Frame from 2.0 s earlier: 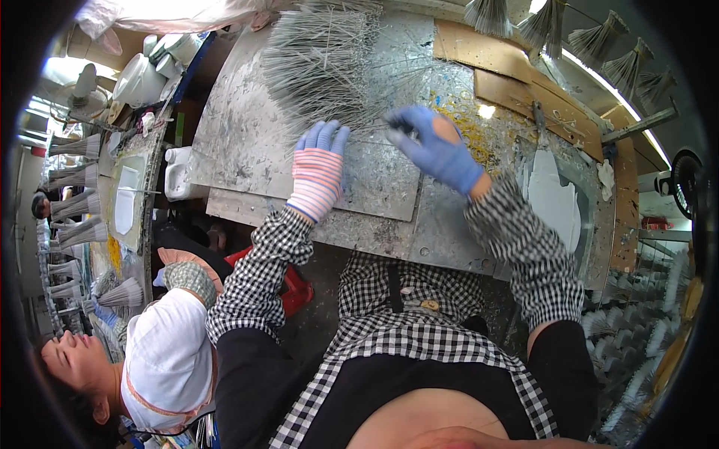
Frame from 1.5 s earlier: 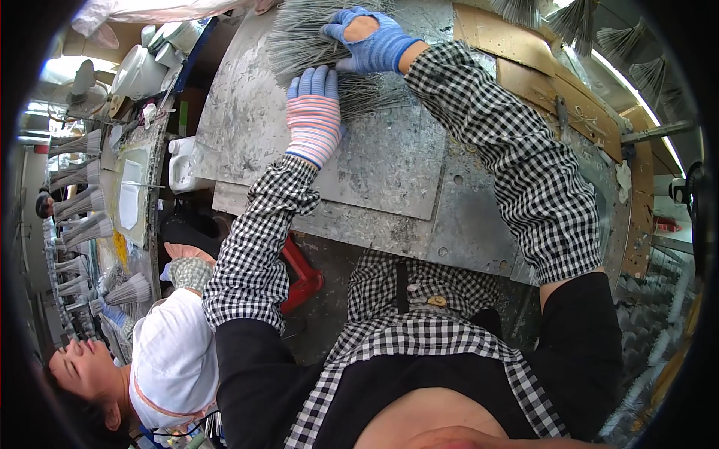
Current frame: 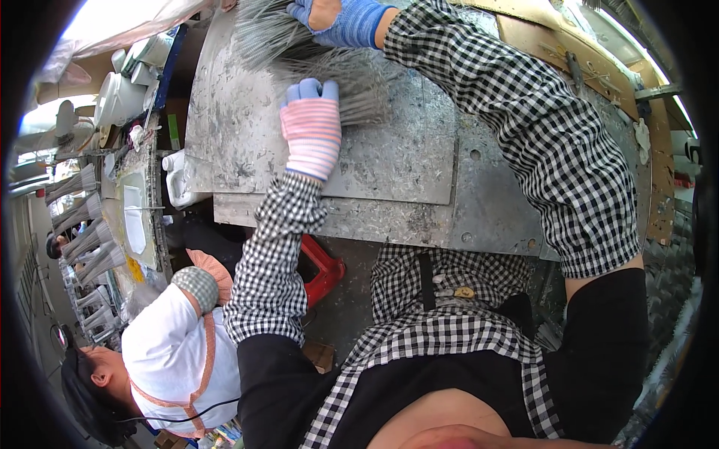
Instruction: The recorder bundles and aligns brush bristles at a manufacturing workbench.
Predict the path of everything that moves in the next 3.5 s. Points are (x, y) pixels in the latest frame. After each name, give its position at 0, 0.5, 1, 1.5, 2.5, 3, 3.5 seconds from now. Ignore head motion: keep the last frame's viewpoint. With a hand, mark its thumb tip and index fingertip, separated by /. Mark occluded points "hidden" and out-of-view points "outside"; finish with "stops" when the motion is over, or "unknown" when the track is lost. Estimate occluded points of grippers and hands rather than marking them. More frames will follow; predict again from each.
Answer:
bundle of grey bristles: (343, 103) (343, 99) (343, 139) (348, 162) (348, 172) (315, 193) (328, 199)
left hand: (328, 105)/(324, 86) (326, 108)/(332, 63) (328, 152)/(334, 121) (335, 173)/(337, 143) (339, 175)/(341, 144) (308, 204)/(306, 168) (323, 196)/(322, 179)
right hand: (305, 17)/(299, 8) (320, 41)/(309, 20) (327, 47)/(297, 9) (344, 129)/(338, 123) (365, 103)/(365, 98) (371, 90)/(373, 87) (322, 134)/(305, 130)

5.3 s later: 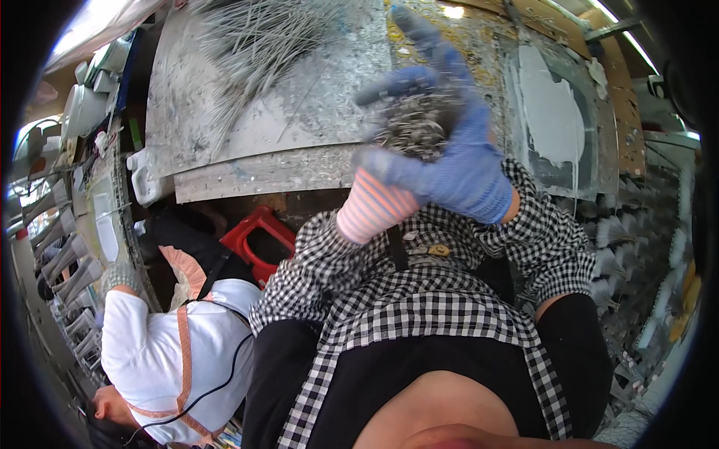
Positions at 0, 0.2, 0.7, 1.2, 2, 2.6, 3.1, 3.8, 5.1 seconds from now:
bundle of grey bristles: (413, 126) (476, 126) hidden hidden (455, 157) (459, 186) (432, 189) (440, 187) (497, 154)
left hand: (437, 176)/(445, 132) (466, 154)/(478, 102) (488, 124)/(485, 84) (478, 156)/(481, 123) (434, 164)/(440, 121) (432, 170)/(439, 140) (437, 232)/(435, 214) (424, 240)/(423, 228) (389, 206)/(387, 202)
right hand: (374, 163)/(387, 45) (437, 147)/(453, 112) (434, 125)/(422, 65) (414, 217)/(376, 86) (440, 157)/(441, 118) (447, 162)/(446, 128) (432, 246)/(428, 214) (463, 232)/(457, 227) (492, 205)/(489, 185)

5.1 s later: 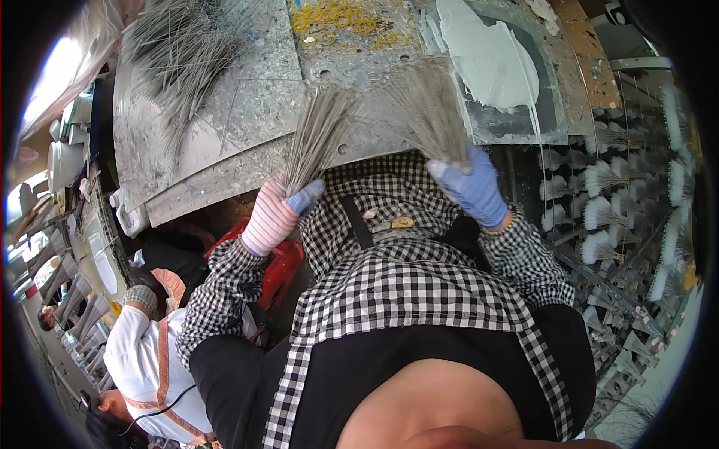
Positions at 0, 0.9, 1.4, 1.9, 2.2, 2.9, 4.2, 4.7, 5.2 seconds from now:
bundle of grey bristles: (429, 112) (451, 94) (375, 157) (381, 154) (373, 171) (372, 89) (270, 197) (240, 130) (296, 90)
left hand: (323, 192)/(324, 189) (289, 193)/(288, 204) (378, 200)/(369, 174) (404, 239)/(391, 174) (397, 198)/(401, 124) (392, 110)/(385, 87) (248, 171)/(255, 151) (245, 109)/(243, 105) (319, 108)/(314, 75)
right hand: (435, 168)/(433, 148) (457, 132)/(464, 103) (377, 197)/(378, 181) (379, 204)/(373, 193) (379, 244)/(365, 218) (294, 125)/(234, 46) (305, 157)/(316, 153) (335, 89)/(343, 80) (429, 74)/(425, 60)

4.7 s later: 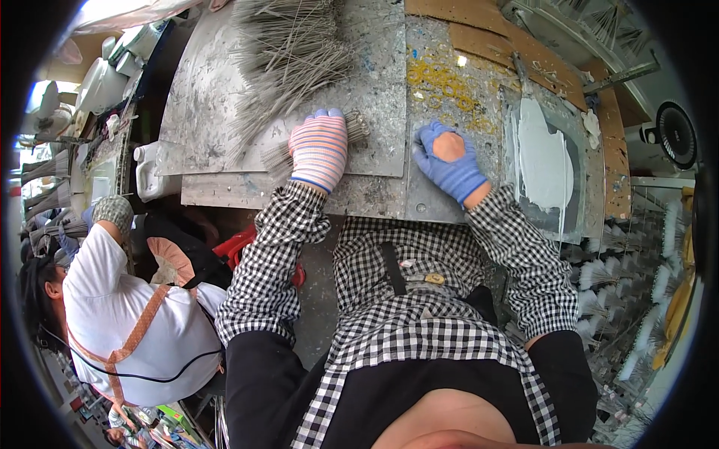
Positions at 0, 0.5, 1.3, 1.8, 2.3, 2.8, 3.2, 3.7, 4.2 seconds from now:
bundle of grey bristles: (318, 143) (415, 139) (434, 151) (445, 159) (455, 196) (457, 227) (427, 216) (445, 218) (434, 197)
left hand: (332, 126)/(330, 121) (428, 164)/(434, 135) (471, 175)/(468, 150) (480, 181)/(471, 140) (438, 199)/(448, 162) (441, 250)/(436, 201) (417, 254)/(416, 242) (383, 247)/(382, 229) (405, 247)/(401, 246)
right hand: (418, 143)/(425, 137) (517, 171)/(519, 161) (423, 182)/(423, 139) (454, 204)/(478, 125) (437, 190)/(438, 159) (450, 232)/(431, 209) (435, 258)/(425, 257) (465, 264)/(463, 248) (438, 247)/(436, 226)

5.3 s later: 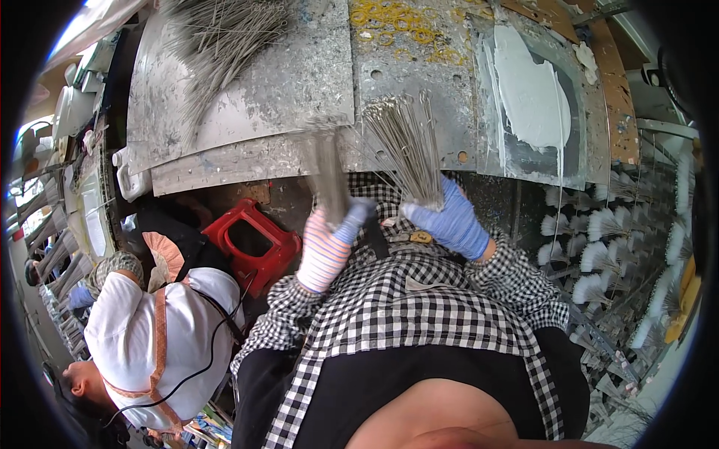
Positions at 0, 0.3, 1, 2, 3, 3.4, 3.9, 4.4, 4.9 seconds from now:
bundle of grey bristles: (409, 152) (393, 167) (463, 150) (401, 172) (438, 175) (422, 117) (392, 112) (362, 109) (331, 107)
left hand: (361, 208)/(362, 202) (385, 216)/(386, 208) (331, 200)/(325, 193) (417, 215)/(422, 199) (478, 241)/(490, 155) (453, 126)/(445, 89) (447, 105)/(448, 78) (438, 99)/(434, 84) (328, 73)/(318, 63)
right hand: (407, 209)/(406, 175) (412, 215)/(409, 185) (451, 203)/(453, 182) (393, 231)/(387, 192) (387, 195)/(377, 152) (504, 59)/outside (319, 202)/(252, 85) (335, 111)/(342, 70) (441, 155)/(441, 144)

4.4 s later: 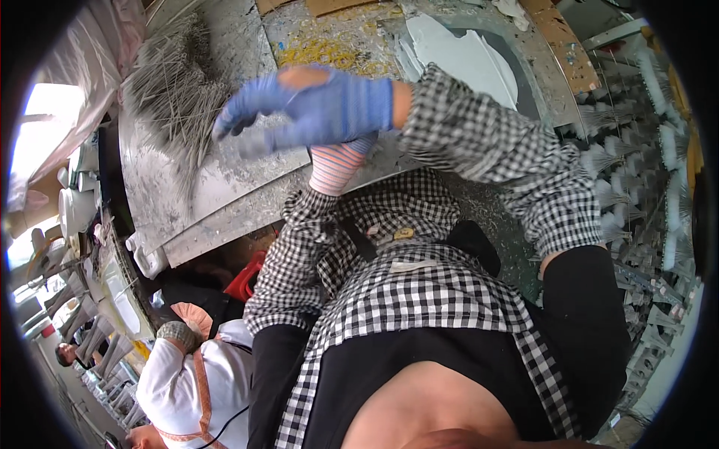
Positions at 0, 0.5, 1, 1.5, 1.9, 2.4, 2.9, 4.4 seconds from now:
bundle of grey bristles: (301, 146) (278, 153) (293, 171) (347, 122) (358, 151) (447, 165) (392, 173) (389, 166)
left hand: (365, 110)/(354, 100) (263, 128)/(257, 121) (295, 145)/(291, 134) (360, 128)/(337, 111) (399, 173)/(365, 131) (316, 233)/(285, 207) (323, 212)/(321, 200) (410, 208)/(411, 189)
right hand: (273, 157)/(274, 121) (381, 157)/(380, 147) (388, 167)/(386, 156) (345, 166)/(337, 117) (359, 185)/(356, 128) (406, 199)/(407, 187) (403, 212)/(409, 217) (399, 213)/(394, 211)

